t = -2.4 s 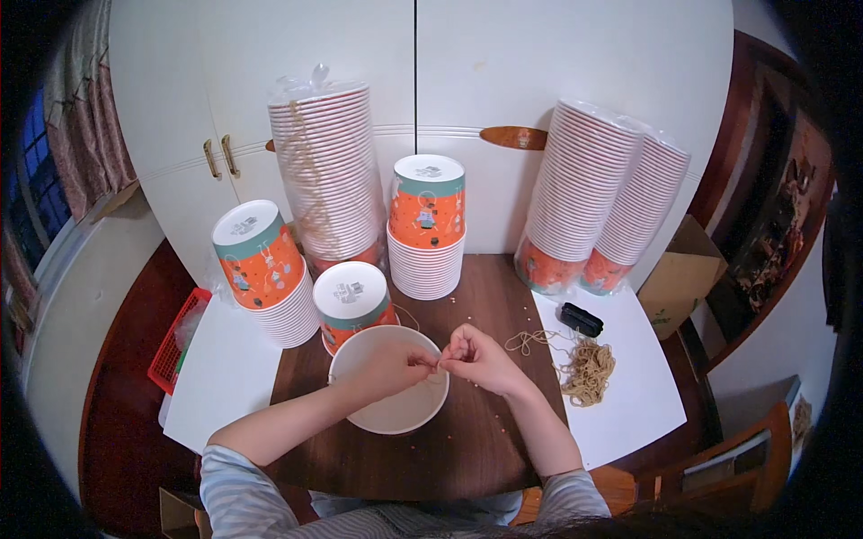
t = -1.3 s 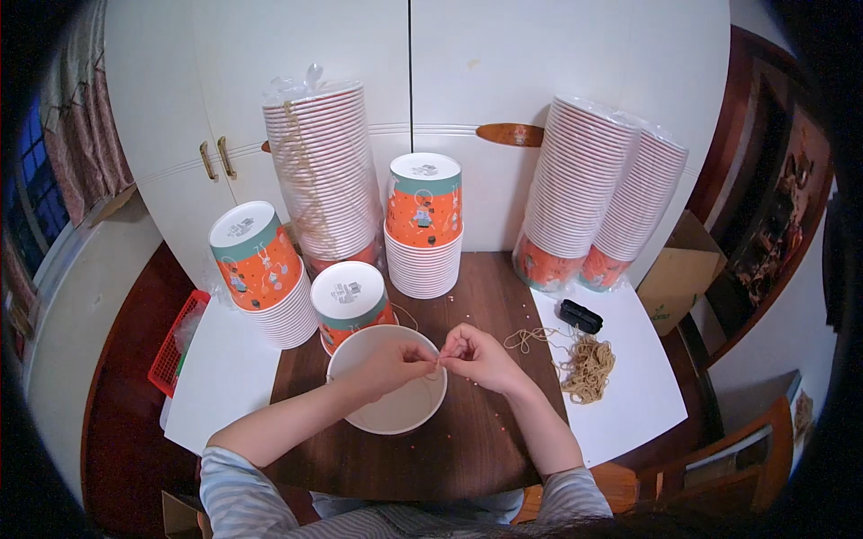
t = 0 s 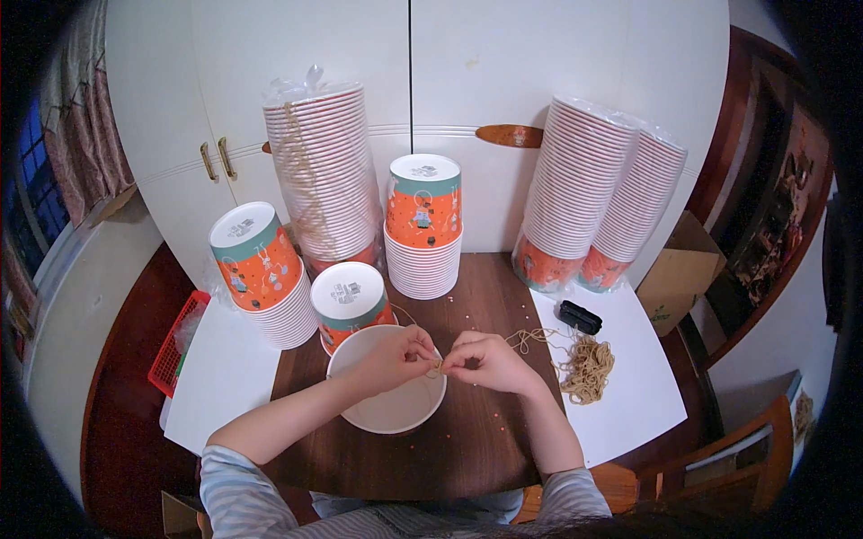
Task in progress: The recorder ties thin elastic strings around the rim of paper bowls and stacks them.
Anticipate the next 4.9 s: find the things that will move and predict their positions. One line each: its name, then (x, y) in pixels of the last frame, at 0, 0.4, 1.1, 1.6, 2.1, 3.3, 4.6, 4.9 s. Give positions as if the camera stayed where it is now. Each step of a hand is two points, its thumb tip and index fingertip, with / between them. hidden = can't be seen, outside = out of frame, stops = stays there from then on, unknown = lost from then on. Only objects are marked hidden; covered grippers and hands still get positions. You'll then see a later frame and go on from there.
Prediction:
left hand: (432, 364)/(430, 351) (433, 362)/(429, 349) (433, 364)/(428, 346) (433, 364)/(427, 343) (436, 363)/(431, 349) (437, 358)/(435, 356) (421, 356)/(424, 352) (434, 372)/(436, 373)

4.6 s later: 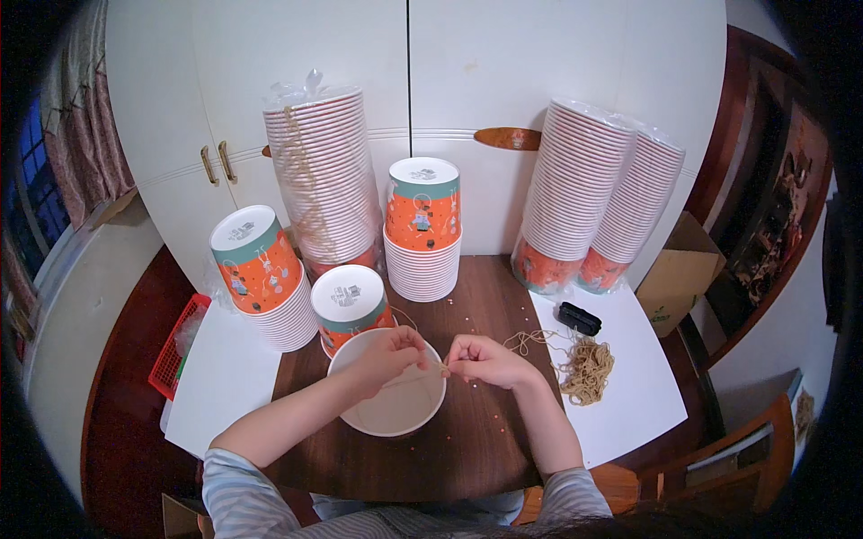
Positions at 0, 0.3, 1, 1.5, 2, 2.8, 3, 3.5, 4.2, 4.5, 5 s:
orange and teal paper bowl: (387, 389) (387, 389) (383, 388) (383, 388) (383, 388) (393, 385) (399, 384) (401, 394) (406, 391) (409, 385) (383, 389)
thin tan elastic string: (433, 371) (442, 369) (441, 366) (438, 362) (437, 359) (444, 349) (450, 355) (431, 369) (439, 360) (433, 388) (404, 448)
left hand: (421, 358)/(423, 354) (434, 373)/(436, 374) (436, 364)/(437, 365) (430, 357)/(430, 358) (430, 353)/(428, 353) (435, 359)/(433, 355) (441, 357)/(439, 360) (426, 369)/(428, 376) (417, 356)/(415, 361) (401, 379)/(402, 382) (376, 468)/(376, 466)
right hand: (449, 367)/(453, 367) (450, 364)/(451, 364) (448, 365)/(448, 365) (445, 367)/(444, 368) (444, 369)/(443, 369) (450, 354)/(451, 352) (454, 353)/(456, 353) (441, 374)/(440, 363) (470, 375)/(470, 366) (475, 386)/(474, 381) (447, 415)/(445, 410)

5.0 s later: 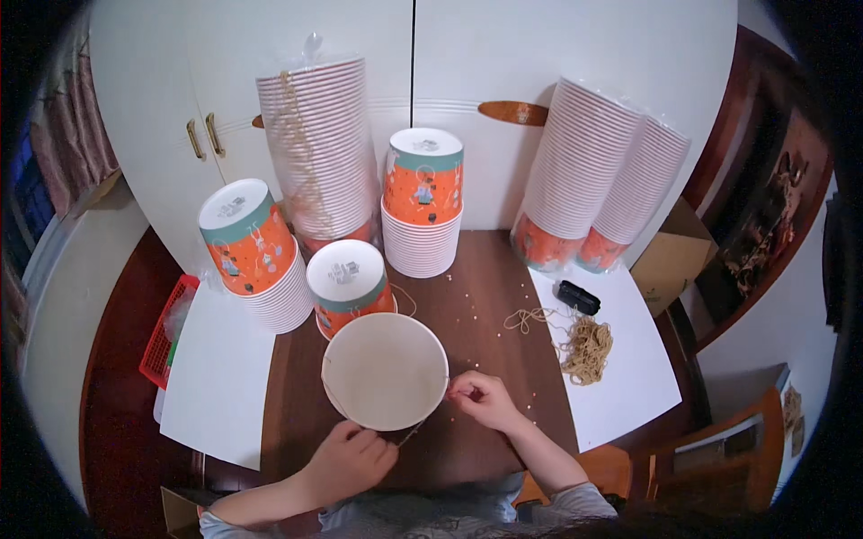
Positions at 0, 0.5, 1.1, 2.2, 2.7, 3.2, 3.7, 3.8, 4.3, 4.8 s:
orange and teal paper bowl: (386, 373) (369, 367) (367, 361) (377, 362) (378, 362) (391, 361) (388, 358) (390, 360) (400, 314) (408, 256)
thin tan elastic string: (410, 434) (404, 421) (412, 409) (418, 415) (416, 424) (395, 424) (373, 429) (377, 429) hidden hidden
left hand: (383, 457)/(383, 455) (400, 445)/(397, 417) (409, 434)/(404, 409) (418, 428)/(415, 427) (420, 437)/(418, 434) (390, 434)/(385, 435) (367, 432)/(363, 425) (373, 433)/(369, 424) (302, 350)/(291, 321) (337, 305)/(329, 285)
right hand: (451, 397)/(449, 392) (421, 423)/(418, 416) (421, 416)/(421, 412) (417, 418)/(416, 412) (419, 405)/(419, 402) (445, 391)/(446, 388) (394, 428)/(388, 403) (401, 422)/(391, 404) (481, 282)/(462, 283) (449, 271)/(433, 260)

